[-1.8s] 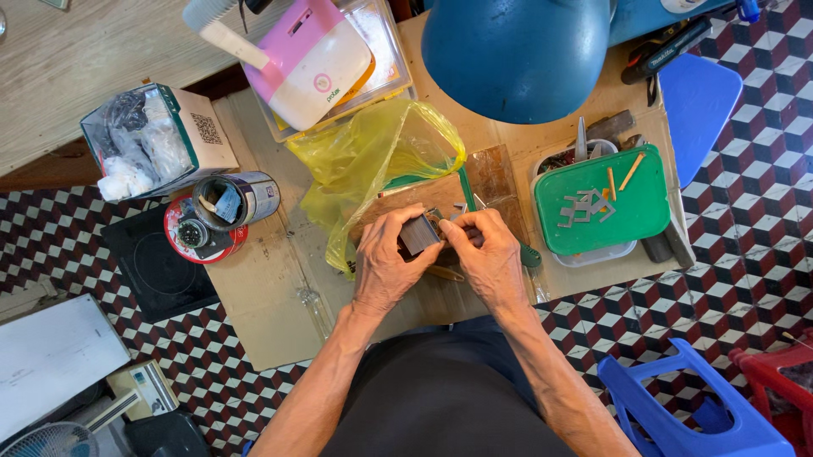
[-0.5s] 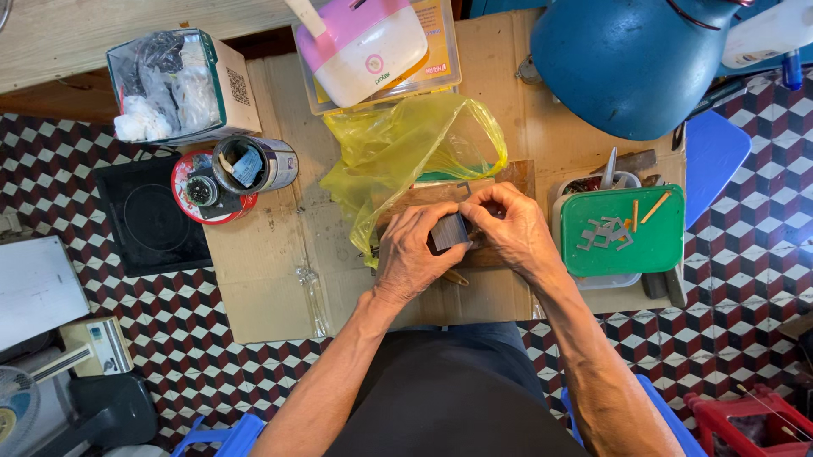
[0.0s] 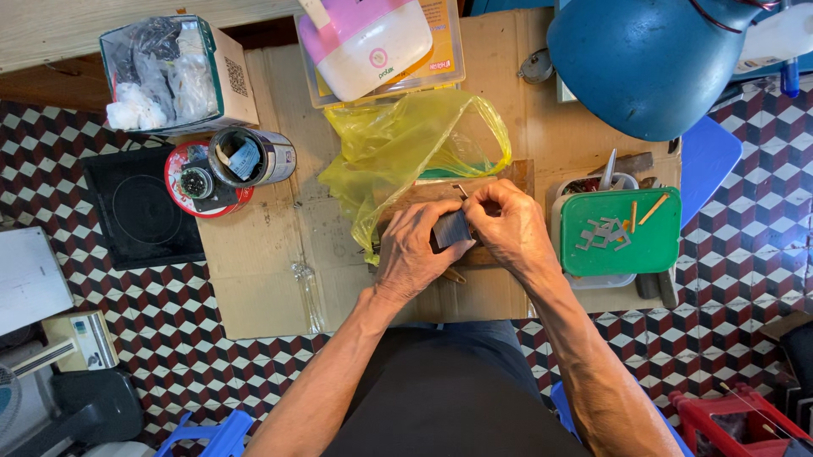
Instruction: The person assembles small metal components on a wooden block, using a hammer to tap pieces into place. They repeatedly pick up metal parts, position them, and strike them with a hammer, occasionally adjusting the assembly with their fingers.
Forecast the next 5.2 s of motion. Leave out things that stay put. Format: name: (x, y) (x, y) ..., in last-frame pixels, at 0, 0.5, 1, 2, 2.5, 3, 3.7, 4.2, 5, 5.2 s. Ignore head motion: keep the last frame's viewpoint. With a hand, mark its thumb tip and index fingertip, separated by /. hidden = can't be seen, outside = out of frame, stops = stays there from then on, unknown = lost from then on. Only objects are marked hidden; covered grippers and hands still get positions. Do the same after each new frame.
thin E-shaped metal lamination: (462, 193) (463, 193) (471, 191) (485, 211) (482, 213) (482, 211) (492, 206) hidden hidden hidden
right hand: (470, 205)/(474, 208) (469, 204)/(474, 207) (477, 203)/(479, 207) (495, 220)/(493, 205) (491, 221)/(491, 206) (488, 213)/(494, 194) (497, 205)/(490, 189) (477, 209)/(473, 212) (473, 202)/(477, 206) (473, 203)/(478, 210)

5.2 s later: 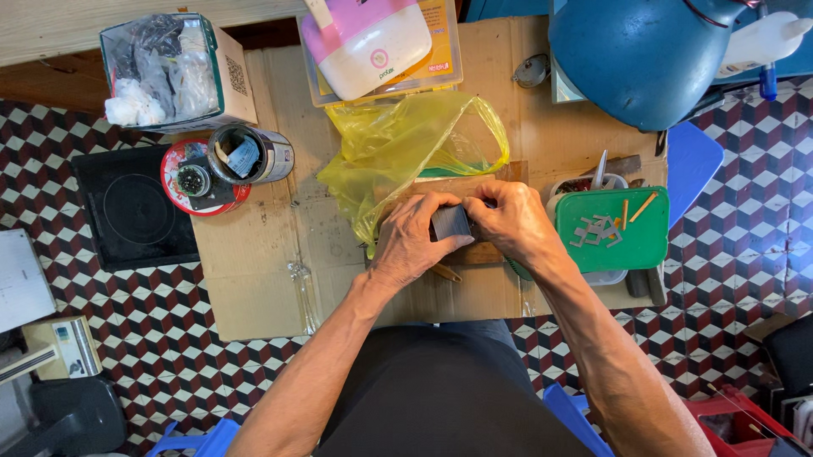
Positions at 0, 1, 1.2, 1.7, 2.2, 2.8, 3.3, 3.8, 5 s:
left hand: (469, 242)/(454, 202) (468, 239)/(453, 201) (469, 240)/(452, 203) (469, 240)/(451, 204) (465, 238)/(451, 201) (457, 201)/(459, 198) stops
right hand: (468, 200)/(473, 207) (470, 202)/(473, 207) (468, 202)/(473, 203) (468, 210)/(471, 207) (467, 206)/(473, 206) (470, 205)/(478, 207) (468, 207)/(477, 207) (495, 226)/(495, 210) (478, 214)/(488, 219)

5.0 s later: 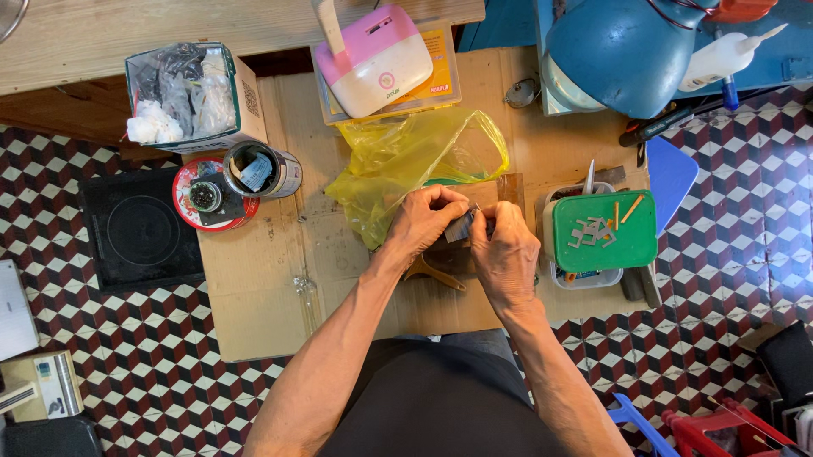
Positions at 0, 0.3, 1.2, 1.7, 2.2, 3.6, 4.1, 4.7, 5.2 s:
left hand: (463, 206)/(463, 203) (464, 205)/(464, 204) (465, 205)/(465, 204) (465, 206)/(465, 205) (463, 206)/(463, 204) (465, 208)/(465, 204) (464, 206)/(464, 205) (464, 231)/(464, 209) (476, 242)/(464, 211)

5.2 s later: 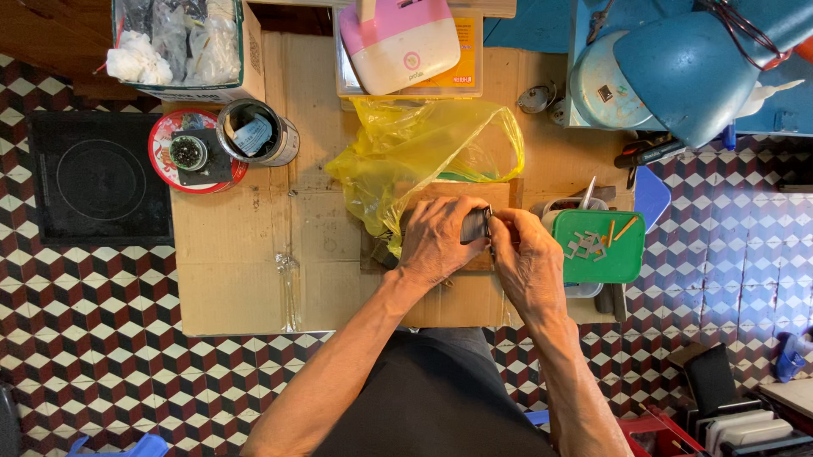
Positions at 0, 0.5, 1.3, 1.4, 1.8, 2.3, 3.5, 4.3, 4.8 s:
right hand: (494, 223)/(500, 212) (497, 231)/(498, 213) (495, 228)/(492, 210) (493, 228)/(491, 210) (490, 229)/(490, 208) (488, 236)/(489, 209) (488, 239)/(492, 210) (497, 215)/(485, 209) (486, 220)/(480, 208)

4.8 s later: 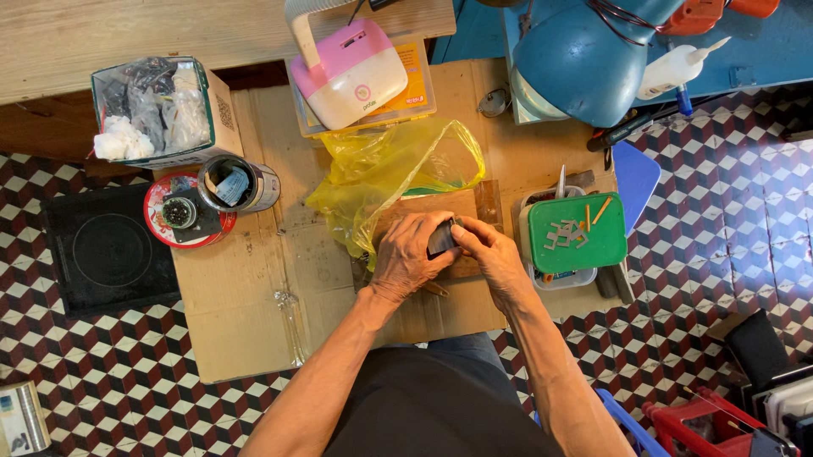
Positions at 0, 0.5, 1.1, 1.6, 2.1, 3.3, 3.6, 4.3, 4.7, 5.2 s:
small transformer with laminated metal core: (441, 237) (440, 238) (439, 237) (447, 241) (457, 233) (437, 224) (454, 235) (452, 240) (450, 237) (453, 228)
hammer with wooden handle: (622, 283) (622, 283) (622, 283) (622, 283) (622, 283) (610, 215) (610, 231) (663, 263) (671, 280) (591, 261)
left hand: (455, 252)/(445, 216) (450, 250)/(446, 215) (448, 249)/(443, 214) (462, 253)/(452, 219) (475, 243)/(455, 208) (450, 238)/(431, 204) (466, 247)/(450, 213) (463, 252)/(447, 215) (459, 246)/(444, 213) (470, 241)/(452, 207)
right hand: (457, 233)/(453, 222) (456, 234)/(454, 221) (454, 234)/(452, 221) (482, 281)/(489, 261) (601, 321)/(602, 316) (615, 246)/(621, 239) (619, 257)/(631, 247) (656, 273)/(650, 283) (664, 281)/(662, 278) (584, 282)/(592, 270)

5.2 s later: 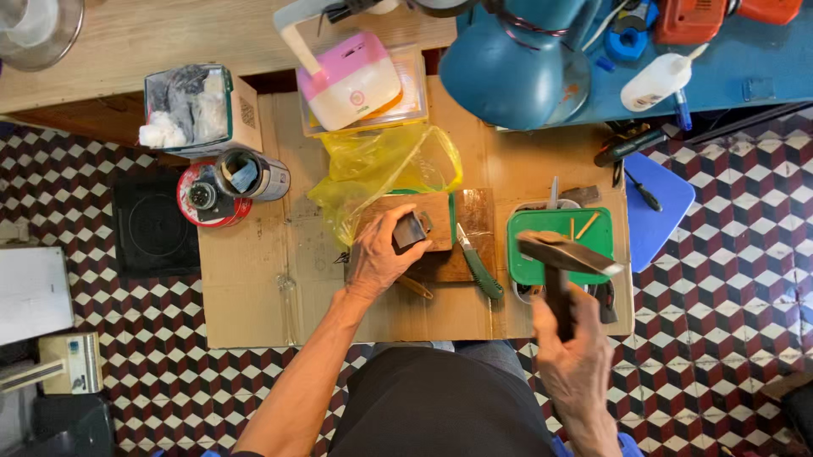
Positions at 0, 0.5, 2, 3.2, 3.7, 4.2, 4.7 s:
hammer with wooden handle: (559, 282) (432, 240) (426, 244) (522, 251) (519, 248) (463, 238) (442, 235)
right hand: (540, 302)/(556, 290) (437, 261)/(447, 225) (436, 268)/(442, 231) (512, 276)/(533, 246) (510, 270)/(529, 241) (465, 267)/(477, 228) (447, 263)/(458, 224)

